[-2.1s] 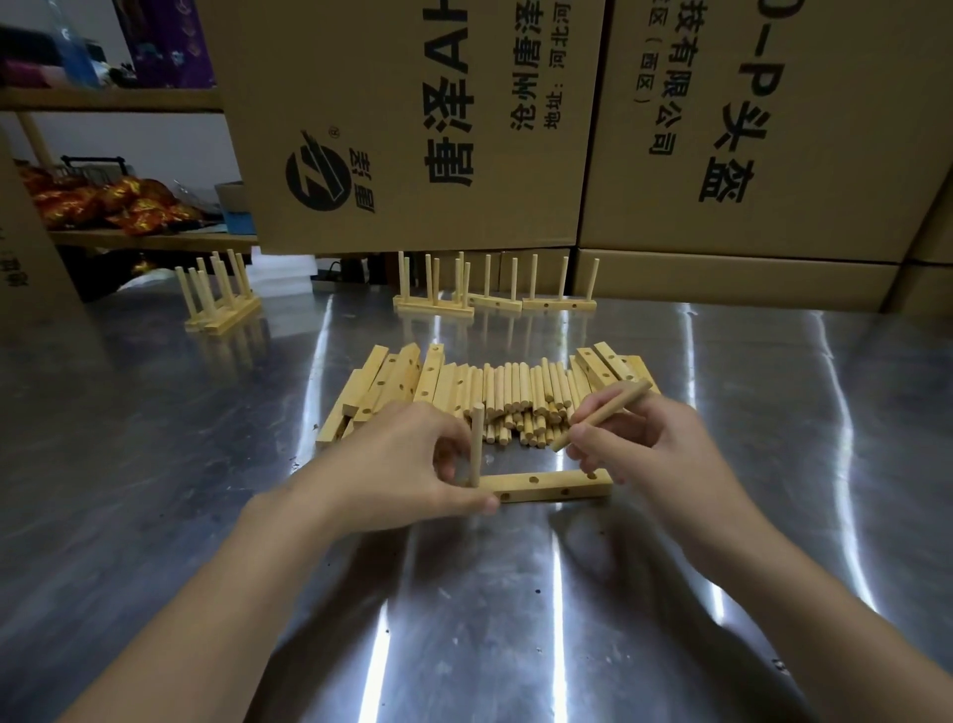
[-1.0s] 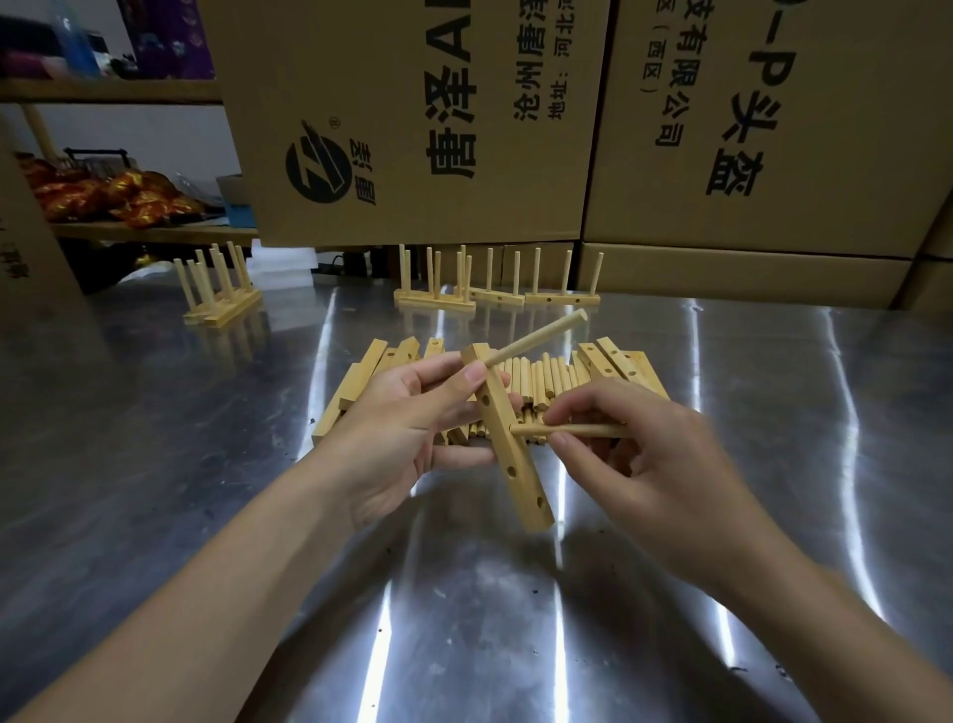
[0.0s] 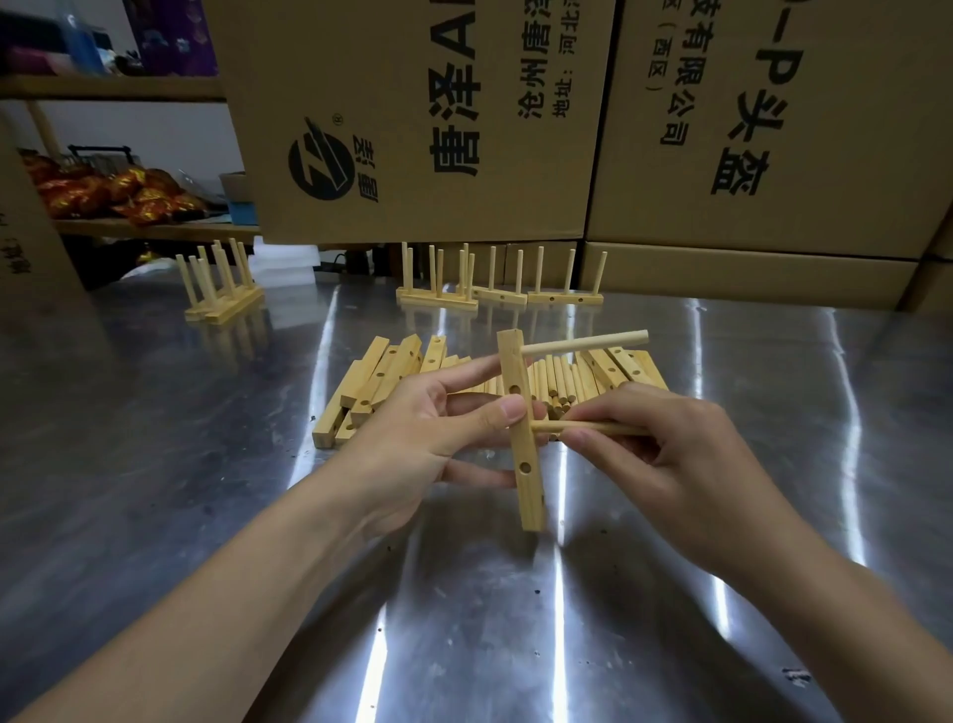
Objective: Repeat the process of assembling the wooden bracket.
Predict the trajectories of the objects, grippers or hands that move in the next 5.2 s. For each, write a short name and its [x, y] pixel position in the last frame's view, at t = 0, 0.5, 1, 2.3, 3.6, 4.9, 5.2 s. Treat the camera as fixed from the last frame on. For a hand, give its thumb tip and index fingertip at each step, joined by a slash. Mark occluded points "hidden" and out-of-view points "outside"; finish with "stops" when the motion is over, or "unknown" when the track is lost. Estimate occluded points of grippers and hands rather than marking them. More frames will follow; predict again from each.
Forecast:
wooden bar with holes and peg: [521, 432] [516, 436] [525, 445] [528, 430] [531, 401] [507, 391] [519, 402]
wooden dowel: [590, 428] [580, 433] [550, 438] [544, 413] [546, 386] [547, 364] [588, 394]
left hand: [516, 412]/[523, 360] [515, 406]/[515, 371] [528, 433]/[521, 398] [532, 414]/[531, 373] [523, 388]/[532, 389] [503, 382]/[515, 378] [513, 389]/[536, 377]
right hand: [570, 433]/[560, 428] [565, 427]/[552, 437] [558, 437]/[558, 454] [583, 422]/[578, 422] [571, 373]/[575, 384] [560, 388]/[542, 345] [534, 326]/[547, 324]

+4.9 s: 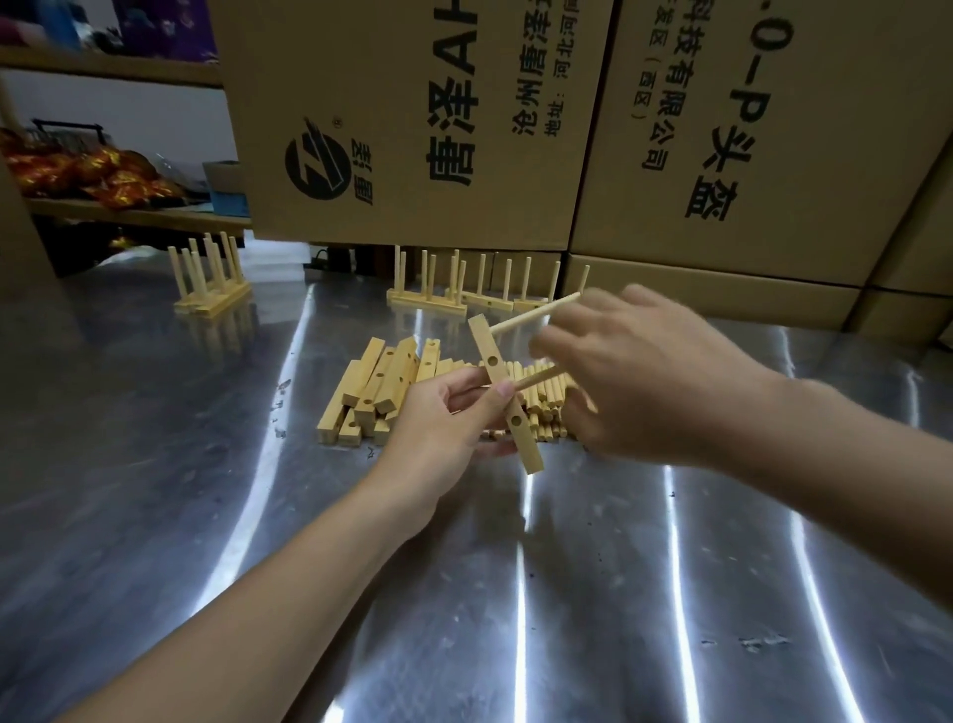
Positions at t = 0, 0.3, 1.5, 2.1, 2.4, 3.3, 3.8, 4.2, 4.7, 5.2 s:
wooden bar with holes and peg: [506, 395] [517, 405] [442, 384] [445, 397] [462, 408] [477, 412] [469, 414] [475, 417] [485, 413] [466, 420]
wooden dowel: [546, 373] [580, 400] [443, 320] [446, 337] [468, 349] [508, 368] [511, 373] [531, 395] [548, 414] [517, 388]
wooden dowel: hidden hidden hidden [575, 371] [549, 401] [552, 435] [535, 456] [529, 465] [523, 483] [503, 460]
left hand: [504, 387]/[514, 384] [513, 394]/[533, 383] [437, 364]/[467, 358] [444, 376]/[475, 367] [461, 382]/[493, 378] [480, 395]/[519, 388] [469, 393]/[504, 388] [470, 390]/[505, 392] [474, 384]/[517, 391] [456, 382]/[494, 420]
right hand: [558, 394]/[542, 355] [537, 338]/[545, 336] [544, 424]/[560, 375] [621, 371]/[608, 358] [587, 415]/[583, 394] [551, 452]/[557, 436] [535, 475]/[531, 458] [528, 479]/[506, 464] [517, 464]/[523, 505] [534, 486]/[539, 465]

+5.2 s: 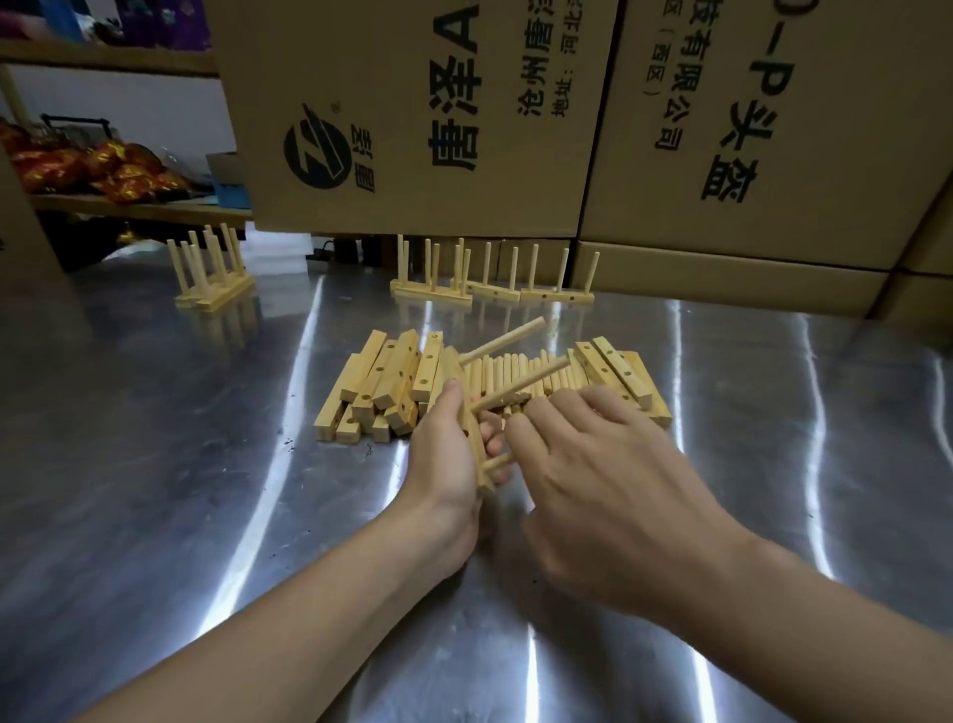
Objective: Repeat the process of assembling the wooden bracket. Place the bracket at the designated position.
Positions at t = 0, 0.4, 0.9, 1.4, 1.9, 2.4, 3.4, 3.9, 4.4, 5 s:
wooden bar with holes and peg: [466, 417] [444, 415] [434, 400] [426, 418] [432, 419] [467, 386] [517, 474] [562, 425] hidden hidden
wooden dowel: [520, 383] [502, 404] [477, 353] [477, 375] [487, 385] [516, 336] [515, 429] [564, 380] hidden hidden
wooden dowel: [503, 461] hidden hidden hidden hidden [551, 406] [579, 432] [631, 366] hidden hidden
left hand: [455, 377]/[495, 418] [443, 393]/[479, 411] [420, 357]/[471, 373] [416, 384]/[449, 390] [422, 387]/[437, 408] [453, 339]/[478, 377] [477, 492]/[477, 459] [473, 494]/[466, 443] unknown
right hand: [536, 489]/[542, 465] [511, 453]/[511, 468] [506, 423]/[496, 404] [485, 406]/[498, 435] [540, 472]/[485, 445] [622, 417]/[572, 361] [571, 489]/[567, 462] [636, 429]/[630, 427] unknown

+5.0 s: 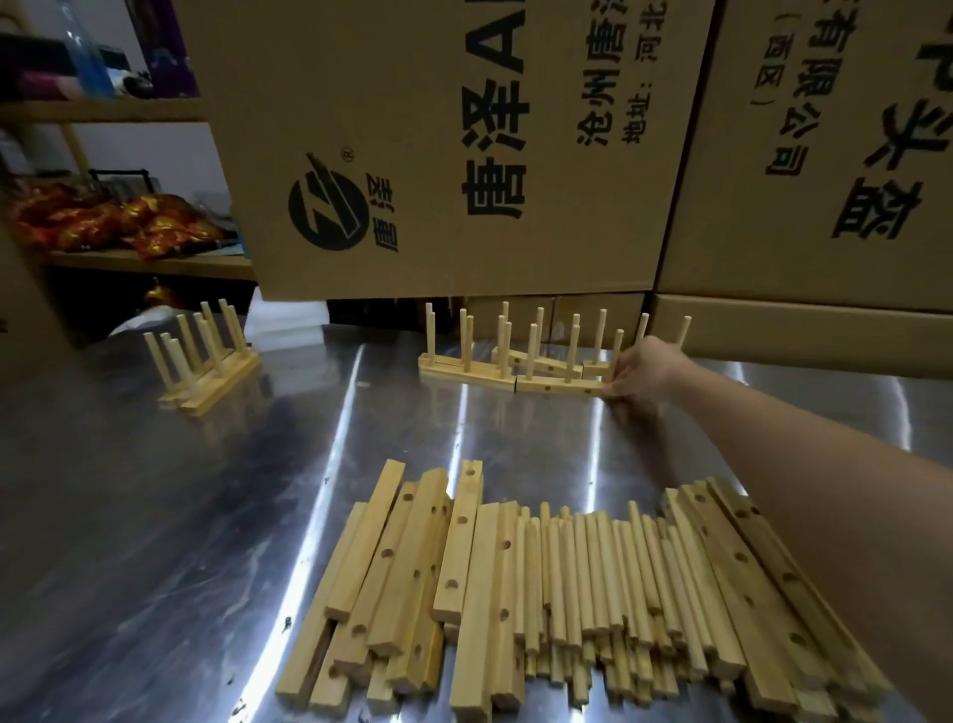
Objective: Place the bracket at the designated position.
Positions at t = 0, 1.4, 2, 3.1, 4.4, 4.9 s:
wooden bar with holes: [782, 574] [782, 574] [782, 574] [853, 639] outside outside
wooden dowel: hidden [695, 646] outside outside outside outside

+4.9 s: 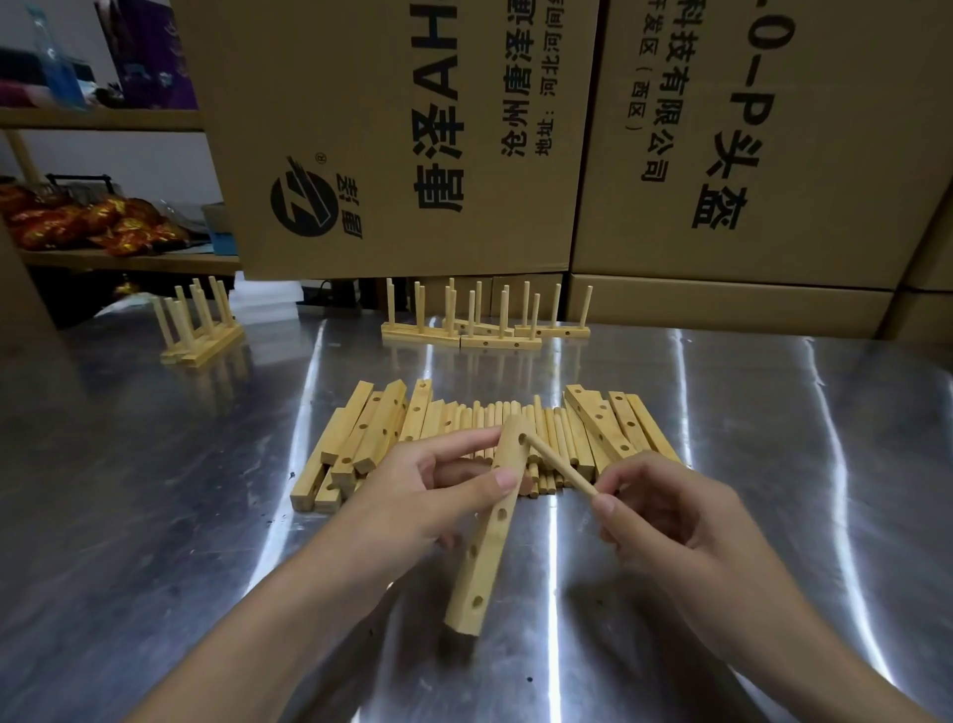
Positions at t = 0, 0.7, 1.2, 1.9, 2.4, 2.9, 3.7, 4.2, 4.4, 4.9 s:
wooden bar with holes: [490, 526] [487, 530] [513, 584] [515, 614] [351, 471] [355, 474] [407, 520] [420, 532] [419, 537] [418, 541]
wooden dowel: [563, 467] [586, 488] [617, 516] [606, 560] [391, 373] [392, 374] [475, 402] [500, 427] [503, 430] [507, 440]
wooden dowel: hidden hidden hidden hidden hidden hidden [512, 475] [497, 502] [498, 506] [494, 517]
left hand: [519, 477]/[513, 426] [531, 482]/[535, 419] [562, 534]/[557, 457] [589, 534]/[575, 543] [374, 388]/[386, 413] [376, 394]/[388, 414] [443, 417]/[449, 438] [460, 423]/[459, 451] [465, 425]/[467, 455] [463, 429]/[467, 453]
right hand: [596, 503]/[595, 494] [617, 479]/[593, 518] [602, 496]/[603, 518] [579, 497]/[586, 577] [600, 521]/[609, 524] [560, 461]/[576, 456] [578, 491]/[570, 464] [560, 512]/[552, 496] [556, 515]/[547, 496] [546, 516]/[547, 525]

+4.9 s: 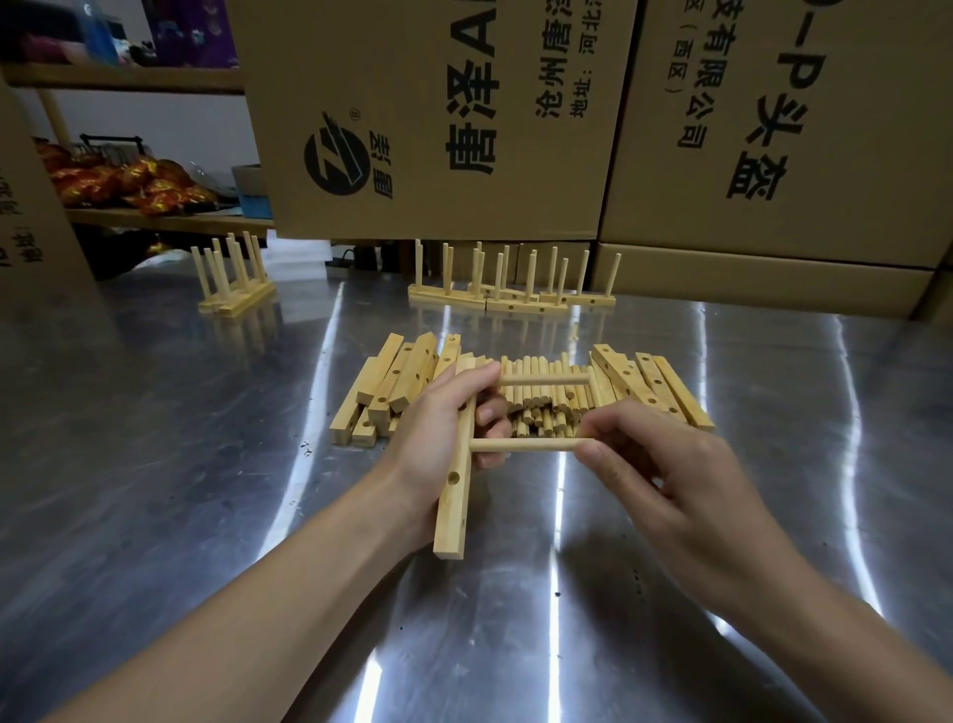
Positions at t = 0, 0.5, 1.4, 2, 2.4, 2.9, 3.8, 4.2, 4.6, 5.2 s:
wooden bar with holes: [457, 462] [461, 468] [464, 474] [424, 431] [427, 433] [440, 444] [441, 439] [442, 443] [443, 447] [454, 452]
wooden dowel: [542, 379] [549, 380] [564, 399] [472, 335] [473, 335] [490, 348] [490, 342] [501, 346] [509, 351] [522, 360]
wooden dowel: [530, 444] [532, 442] [537, 465] [476, 376] [479, 377] [495, 386] [499, 389] [506, 403] [511, 415] [523, 426]
wooden dowel: hidden hidden hidden hidden [601, 389] [561, 409] [527, 454] [523, 468] [519, 493] [521, 507]
left hand: [499, 368]/[503, 390] [506, 368]/[505, 397] [520, 377]/[523, 407] [446, 356]/[452, 375] [448, 352]/[453, 374] [466, 366]/[474, 386] [461, 356]/[461, 379] [466, 352]/[459, 378] [469, 353]/[460, 379] [479, 356]/[473, 382]
right hand: [581, 444]/[581, 454] [575, 432]/[607, 498] [563, 436]/[599, 517] [598, 429]/[612, 401] [609, 392]/[623, 388] [621, 425]/[613, 399] [593, 448]/[588, 420] [590, 465]/[578, 441] [588, 466]/[597, 510] [552, 491]/[589, 537]

